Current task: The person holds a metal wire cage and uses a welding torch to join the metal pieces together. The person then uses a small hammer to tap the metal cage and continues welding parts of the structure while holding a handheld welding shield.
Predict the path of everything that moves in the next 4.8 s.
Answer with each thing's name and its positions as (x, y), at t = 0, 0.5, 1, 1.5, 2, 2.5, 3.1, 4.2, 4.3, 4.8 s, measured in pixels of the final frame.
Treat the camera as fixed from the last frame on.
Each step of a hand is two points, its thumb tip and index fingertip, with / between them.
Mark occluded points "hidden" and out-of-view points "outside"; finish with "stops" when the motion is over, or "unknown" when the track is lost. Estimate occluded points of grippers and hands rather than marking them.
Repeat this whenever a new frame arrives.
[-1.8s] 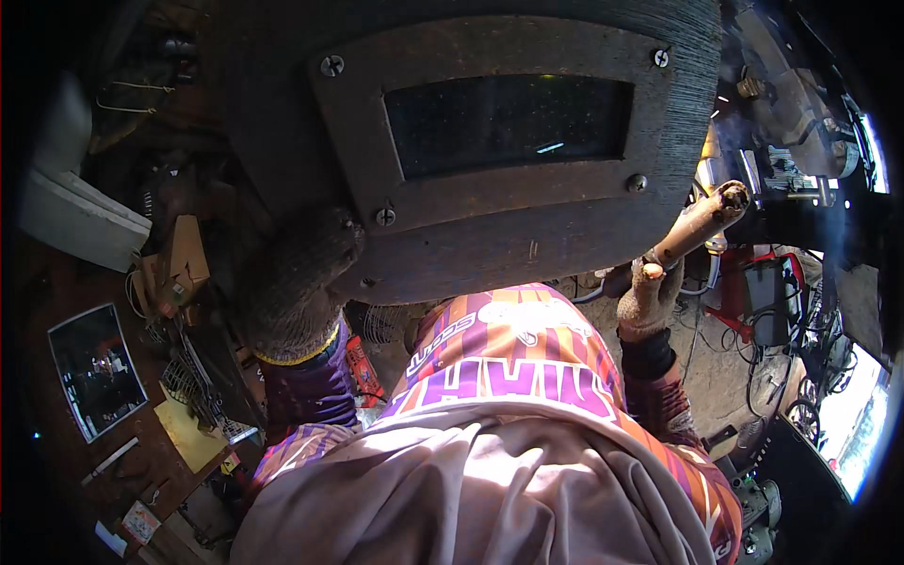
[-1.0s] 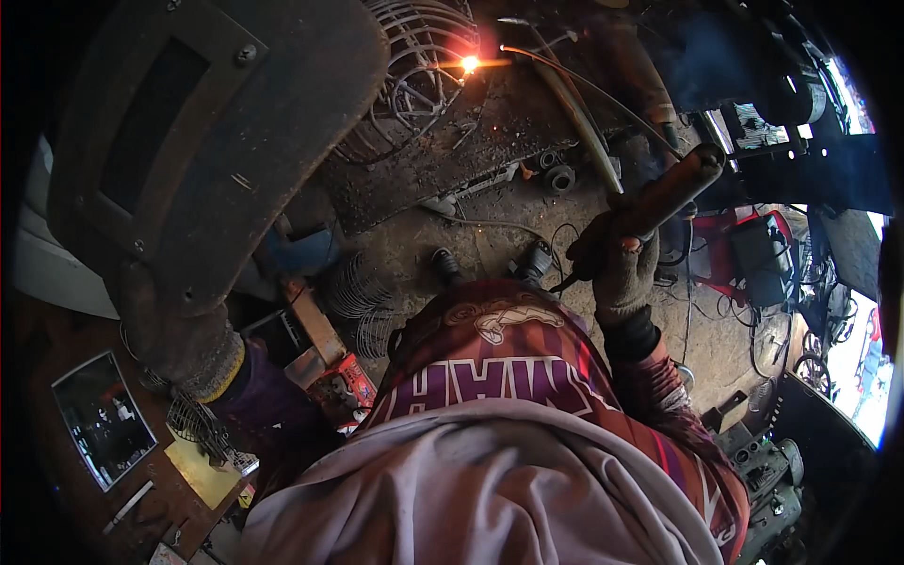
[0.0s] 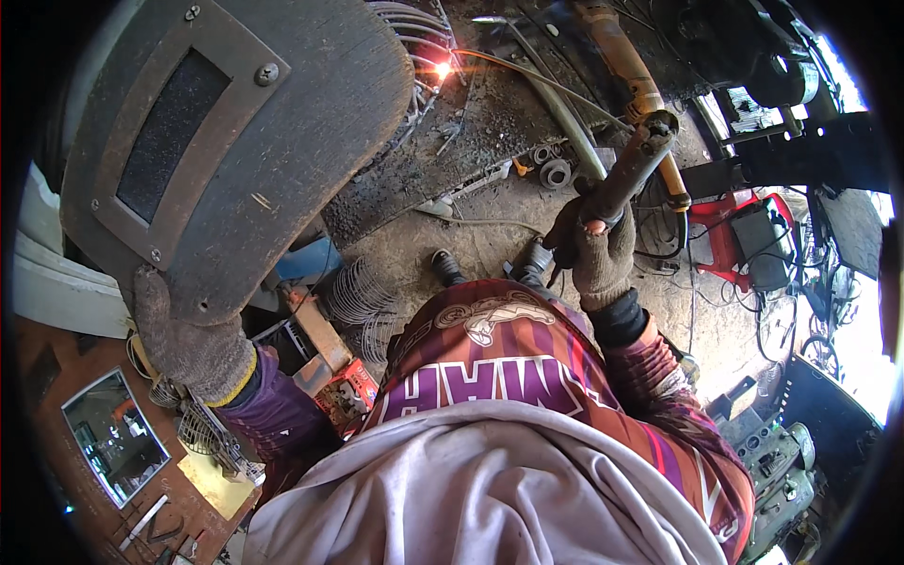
handheld welding shield: (212, 145) (320, 135) (400, 136) (393, 138) (393, 134) (336, 122) (162, 152) (544, 285) (550, 286) (575, 328)
welding electrode holder with rod: (614, 191) (616, 184) (636, 176) (644, 169) (644, 164) (643, 197) (640, 178) (725, 333) (728, 344) (719, 375)
left hand: (157, 288)/(149, 265) (205, 272)/(197, 199) (272, 262)/(222, 205) (248, 269)/(214, 208) (257, 262)/(212, 207) (237, 264)/(219, 227) (126, 298)/(127, 273) (392, 330)/(445, 264) (406, 333)/(456, 263) (462, 364)/(490, 314)
right hand: (590, 224)/(582, 188) (589, 222)/(581, 185) (598, 225)/(596, 194) (601, 220)/(596, 183) (592, 219)/(599, 181) (625, 215)/(603, 178) (624, 210)/(609, 173) (663, 356)/(678, 297) (665, 363)/(676, 305) (653, 394)/(674, 344)

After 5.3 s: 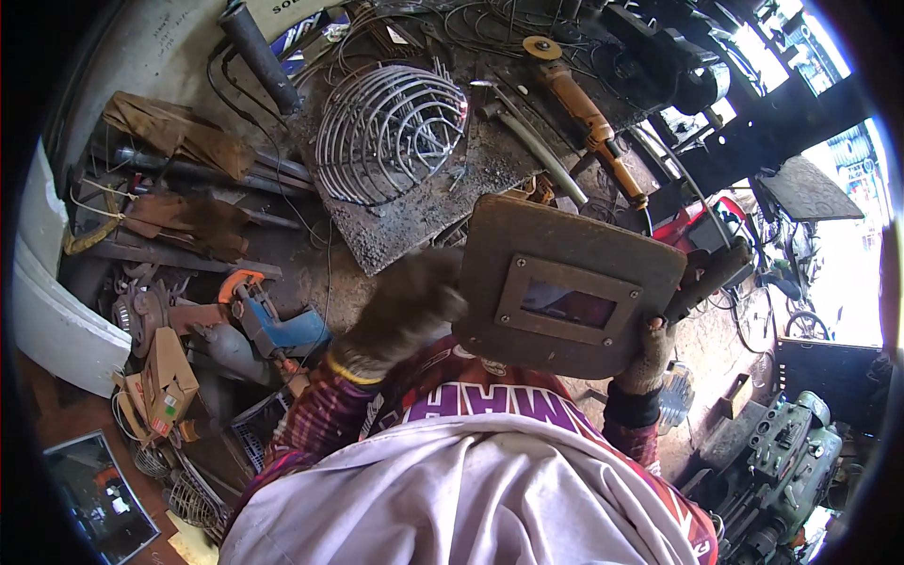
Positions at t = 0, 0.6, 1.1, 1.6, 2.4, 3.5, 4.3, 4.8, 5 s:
handheld welding shield: (568, 288) (585, 247) (602, 232) (596, 237) (567, 246) (547, 250) (538, 256) (288, 278) (278, 244)
welding electrode holder with rod: (698, 288) (704, 236) (707, 221) (710, 224) (691, 246) (677, 249) (655, 193) (594, 225) (576, 233)
domed metal wire cage: (391, 134) (389, 136) (373, 126) (381, 144) (379, 121) (382, 143) (400, 127) stops
left hand: (453, 294)/(457, 260) (312, 109)/(331, 120) (292, 86)/(305, 91) (321, 94)/(326, 101) (325, 80)/(332, 89) (329, 91)/(337, 101) (481, 321)/(465, 292) (271, 397)/(267, 343) (243, 367)/(244, 320)
right hand: (658, 322)/(658, 284) (671, 268)/(670, 239) (682, 246)/(677, 224) (681, 254)/(672, 234) (653, 270)/(650, 249) (637, 274)/(638, 250) (632, 239)/(617, 207) (565, 261)/(573, 229) (549, 259)/(560, 234)

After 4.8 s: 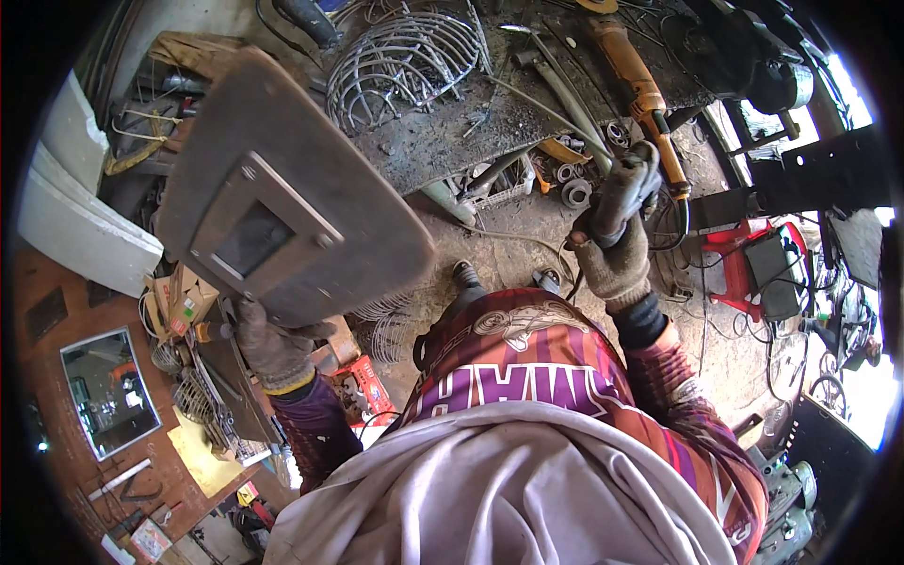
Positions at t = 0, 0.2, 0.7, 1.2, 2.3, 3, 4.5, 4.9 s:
handheld welding shield: (282, 205) (282, 172) (328, 149) (231, 120) (424, 132) (421, 130) (225, 109) (250, 109)
welding electrode holder with rod: (619, 205) (596, 209) (579, 218) (585, 231) hidden hidden (603, 187) (598, 183)
left hand: (244, 311)/(256, 262) (230, 281)/(243, 239) (236, 249)/(253, 213) (198, 224)/(205, 197) (298, 224)/(280, 173) (286, 234)/(274, 192) (171, 214)/(190, 187) (184, 220)/(205, 184)
right hand: (574, 237)/(595, 204) (558, 230)/(577, 206) (549, 235)/(556, 217) (552, 240)/(563, 219) (584, 218)/(568, 198) (556, 232)/(568, 197) (562, 219)/(574, 188) (558, 218)/(569, 188)

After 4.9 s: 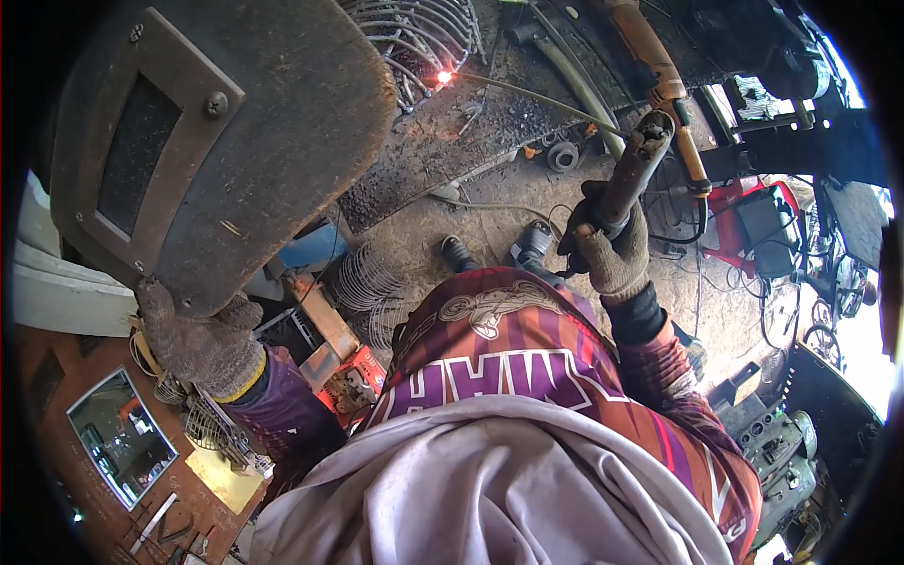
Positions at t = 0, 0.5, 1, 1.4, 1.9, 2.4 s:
handheld welding shield: (194, 148) (212, 143) (325, 126) (399, 136) (258, 123) (196, 139)
welding electrode holder with rod: (621, 188) (623, 189) (625, 190) (637, 187) (656, 183) (632, 178)
left hand: (154, 308)/(164, 255) (166, 294)/(168, 261) (210, 282)/(211, 234) (281, 268)/(244, 220) (188, 299)/(183, 258) (159, 291)/(165, 249)

